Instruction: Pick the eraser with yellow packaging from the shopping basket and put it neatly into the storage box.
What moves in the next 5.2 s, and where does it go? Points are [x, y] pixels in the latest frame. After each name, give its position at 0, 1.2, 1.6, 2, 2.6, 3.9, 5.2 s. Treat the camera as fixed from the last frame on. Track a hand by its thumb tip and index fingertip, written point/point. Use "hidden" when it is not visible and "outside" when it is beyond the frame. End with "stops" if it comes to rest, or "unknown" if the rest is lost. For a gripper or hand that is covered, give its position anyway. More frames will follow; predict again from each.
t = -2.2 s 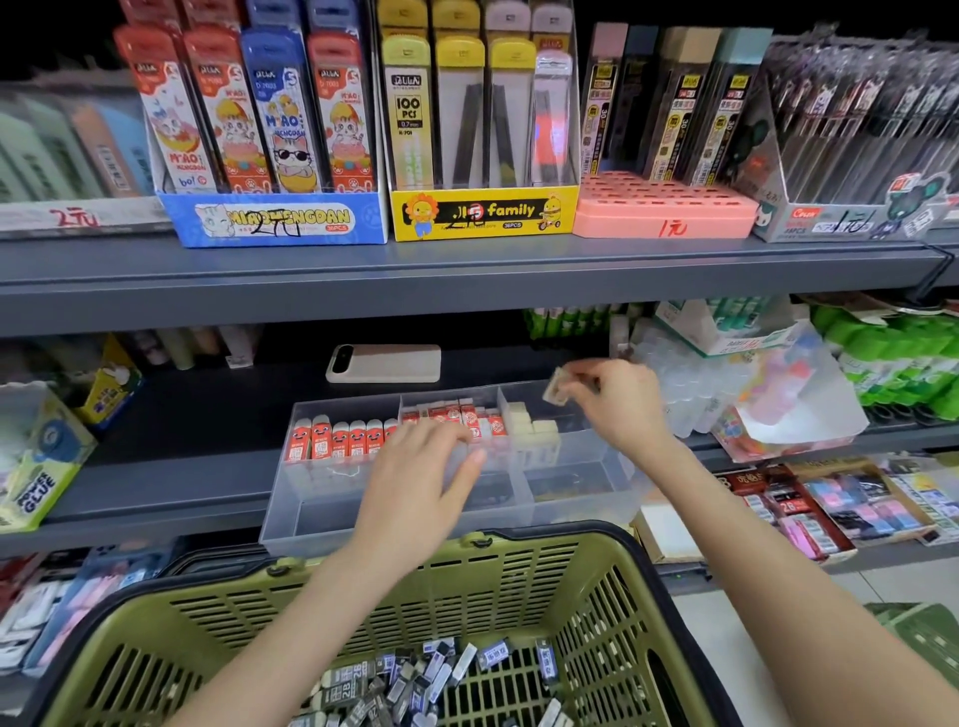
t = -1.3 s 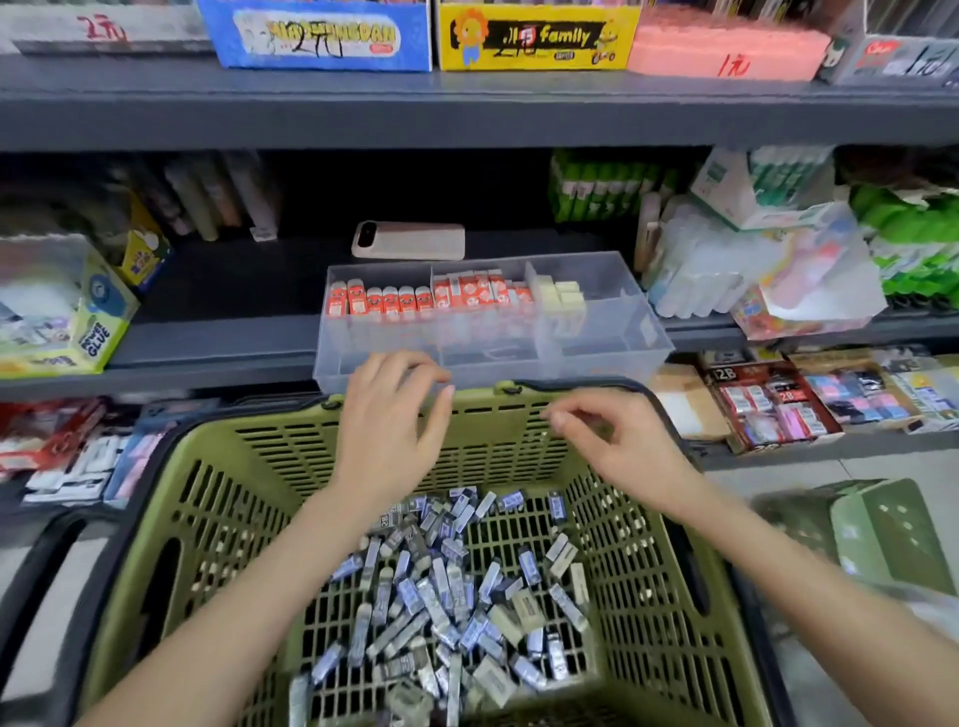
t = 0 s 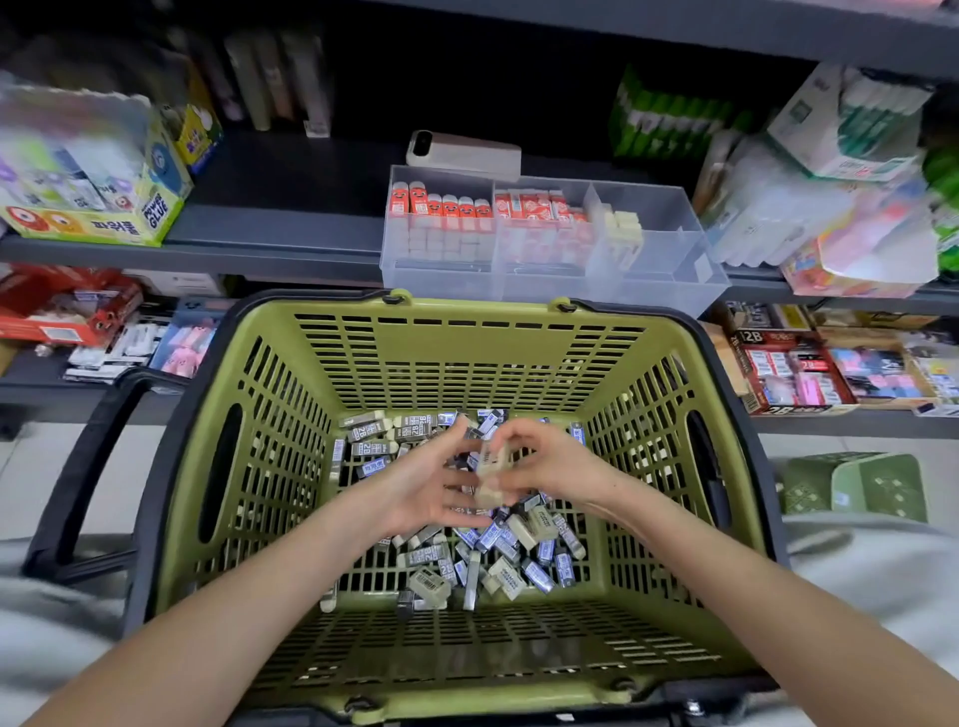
bunch of yellow erasers: [490, 477] [433, 466] [427, 470] [426, 464] [426, 468] [351, 419] [545, 223]
left hand: [477, 423]/[496, 454] [449, 404]/[471, 441] [459, 448]/[471, 446] [455, 438]/[467, 440] [465, 439]/[466, 453] [391, 371]/[391, 381] [591, 163]/[574, 190]
right hand: [488, 485]/[483, 455] [436, 482]/[431, 439] [507, 577]/[540, 578] [477, 561]/[521, 553] [493, 548]/[503, 538] [429, 548]/[425, 537] [627, 203]/[608, 203]

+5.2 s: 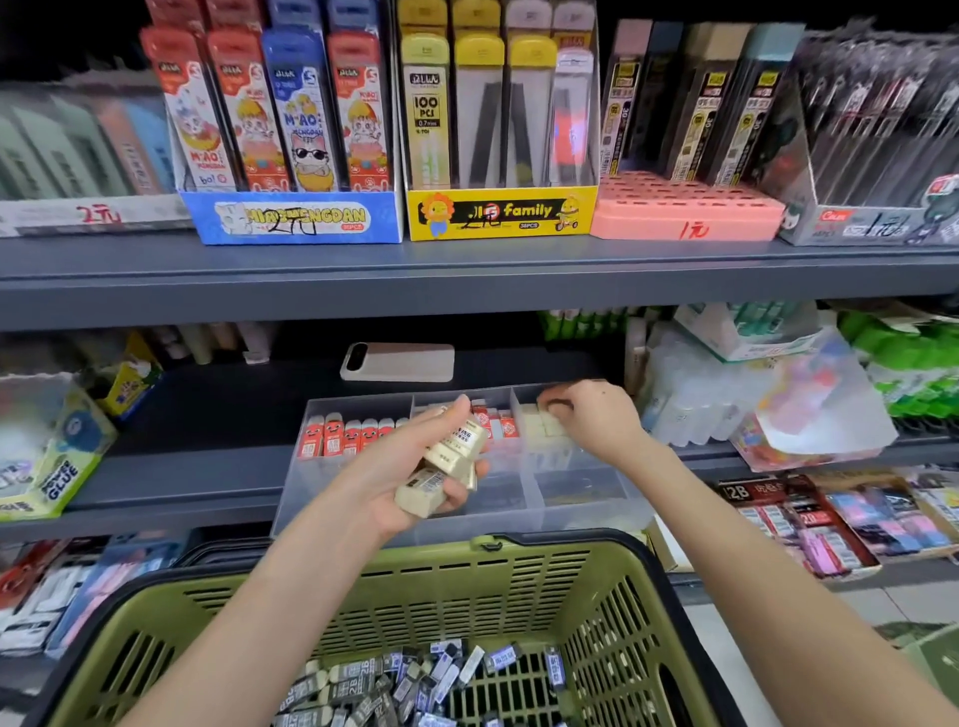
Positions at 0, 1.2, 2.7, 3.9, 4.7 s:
bunch of yellow erasers: [444, 466] [469, 463] [471, 469] [472, 464] hidden
yellow eraser: hidden hidden hidden [496, 435] [589, 385]
yellow eraser: [420, 495] [460, 490] [449, 508] [444, 504] [461, 484]
left hand: [477, 408]/[476, 420] [487, 393]/[507, 418] [492, 423]/[504, 432] [497, 436]/[510, 443] [494, 435]/[502, 434]
right hand: [552, 398]/[536, 397] [583, 413]/[572, 422] [563, 403]/[577, 423] [586, 404]/[562, 409] [595, 365]/[593, 358]

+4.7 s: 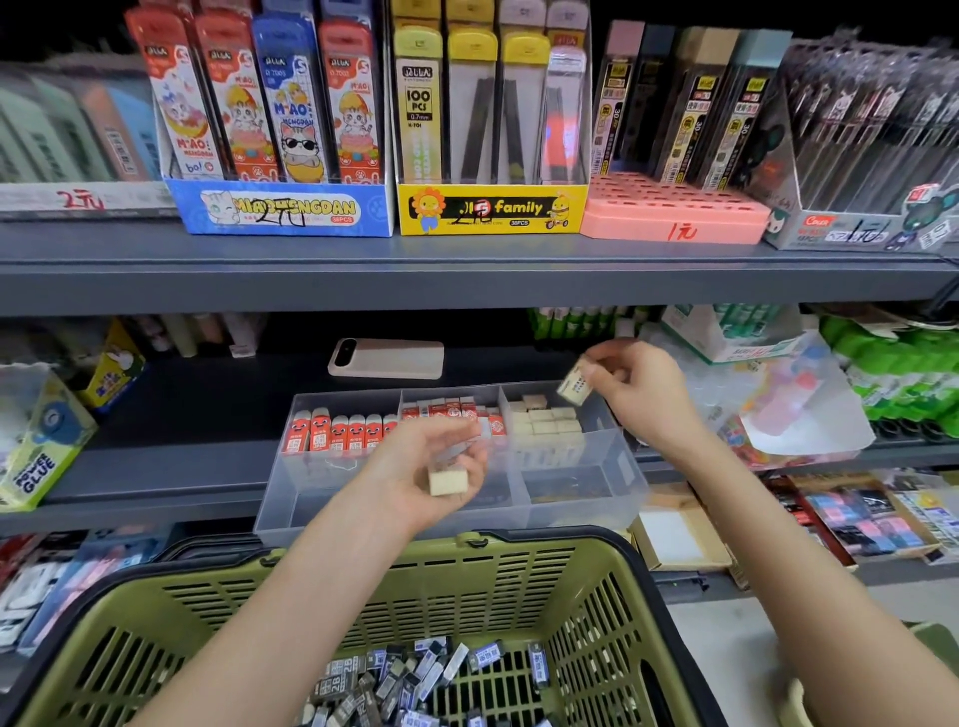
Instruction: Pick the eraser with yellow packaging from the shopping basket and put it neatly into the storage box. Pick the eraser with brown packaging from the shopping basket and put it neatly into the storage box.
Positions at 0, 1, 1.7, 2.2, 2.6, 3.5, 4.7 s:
yellow eraser: [577, 384] hidden [558, 403] stops
yellow eraser: [448, 480] [443, 459] [606, 401] [586, 420] [583, 426] [576, 440] [576, 440]
left hand: [482, 432]/[490, 432] [441, 380]/[453, 384] [478, 422]/[488, 420] [457, 446]/[463, 436] [420, 464]/[427, 453] [179, 686]/[193, 661] [163, 665]/[200, 667]
right hand: [584, 364]/[582, 357] [517, 399]/[518, 428] [610, 375]/[607, 375] [590, 406]/[598, 430] [592, 422]/[588, 426] [348, 709]/[377, 725] [335, 707]/[318, 669]

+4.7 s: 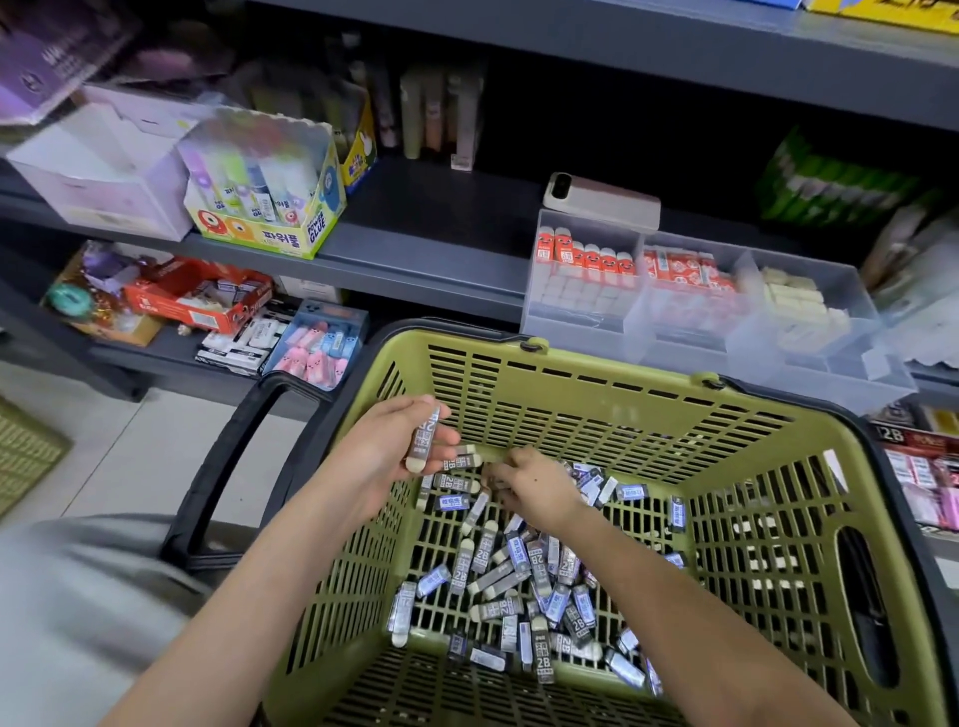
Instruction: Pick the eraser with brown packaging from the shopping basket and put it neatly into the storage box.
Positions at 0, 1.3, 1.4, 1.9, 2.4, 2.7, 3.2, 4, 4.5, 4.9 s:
bunch of brown erasers: [423, 441] [331, 406] [328, 398] [361, 408] [425, 452] [477, 467] [445, 452] [439, 433] [484, 290] [470, 280]
brown 2B eraser: hidden hidden hidden hidden hidden hidden hidden [538, 467] [706, 296] [541, 313]
left hand: [431, 403]/[453, 414] [350, 343]/[358, 312] [333, 334]/[333, 305] [380, 355]/[384, 321] [468, 402]/[456, 400] [520, 423]/[517, 431] [478, 403]/[467, 395] [467, 377]/[466, 365] [503, 226]/[509, 223] [481, 225]/[486, 223]
right hand: [501, 488]/[486, 459] [445, 481]/[450, 442] [438, 489]/[454, 449] [437, 525]/[455, 491] [496, 457]/[501, 435] [477, 452]/[474, 409] [525, 422]/[503, 421] [545, 476]/[528, 445] [692, 285]/[699, 274] [536, 311]/[539, 296]

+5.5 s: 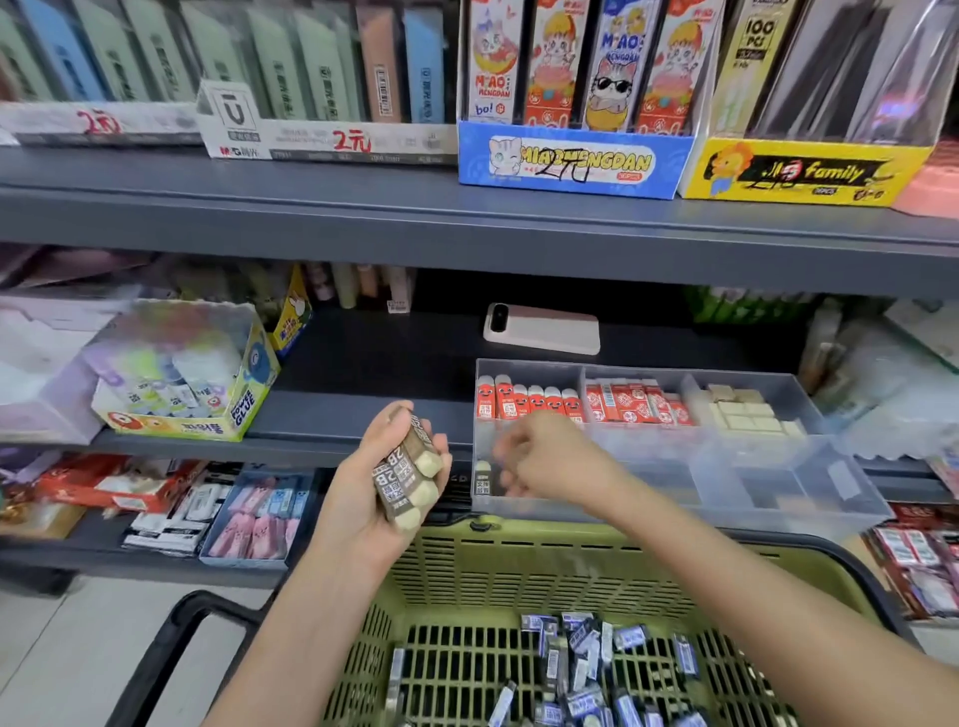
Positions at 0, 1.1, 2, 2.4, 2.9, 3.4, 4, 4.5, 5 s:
brown 2B eraser: hidden [526, 487] [500, 480] stops
brown 2B eraser: hidden hidden hidden [438, 438] [537, 472] [519, 478] stops
brown 2B eraser: hidden hidden hidden hidden [414, 494] [414, 490] [411, 478] [558, 471] [539, 477]
left hand: [413, 417]/[416, 408] [418, 429]/[420, 423] [402, 420]/[412, 417] [387, 410]/[401, 414] [382, 408]/[401, 412] [379, 406]/[403, 409] [389, 412]/[392, 418] [388, 414]/[399, 416] [390, 413]/[400, 413]
right hand: [503, 452]/[497, 470] [503, 471]/[530, 482] [466, 431]/[479, 464] [453, 431]/[462, 439] [540, 454]/[545, 469] [550, 469]/[538, 483] [410, 493]/[426, 502] [554, 450]/[545, 455] [559, 465]/[549, 473]

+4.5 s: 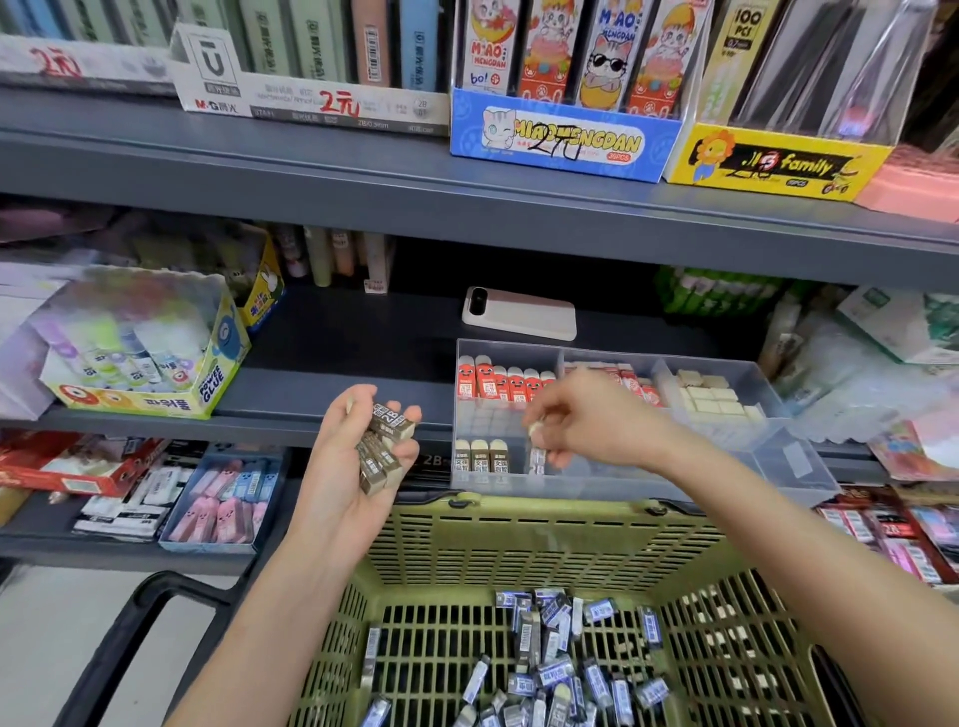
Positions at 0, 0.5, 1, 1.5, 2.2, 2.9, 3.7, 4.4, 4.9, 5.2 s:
bunch of brown erasers: [382, 447] [382, 445] [396, 453] [412, 443] [482, 432] [532, 423] [477, 443] [485, 396] [404, 455] [407, 453]
brown 2B eraser: [536, 450] [517, 457] hidden hidden hidden hidden hidden [517, 459] stops
brown 2B eraser: [393, 421] [393, 423] [412, 420] [470, 416] [546, 457] [551, 461] [558, 465] stops
brown 2B eraser: hidden hidden hidden hidden hidden hidden [533, 431] [555, 424] [537, 454] [537, 459]
left hand: [369, 391]/[380, 393] [371, 390]/[381, 390] [385, 390]/[407, 386] [458, 408]/[455, 419] [552, 433]/[553, 445] [553, 443]/[564, 429] [552, 415]/[570, 394] [552, 387]/[540, 399] [423, 400]/[431, 387] [424, 397]/[432, 386]
right hand: [534, 429]/[524, 434] [537, 444]/[527, 453] [392, 433]/[405, 433] [462, 428]/[462, 408] [634, 449]/[631, 454] [622, 436]/[611, 442] [545, 428]/[550, 406] [539, 426]/[537, 386] [524, 429]/[520, 422] [524, 438]/[529, 436]

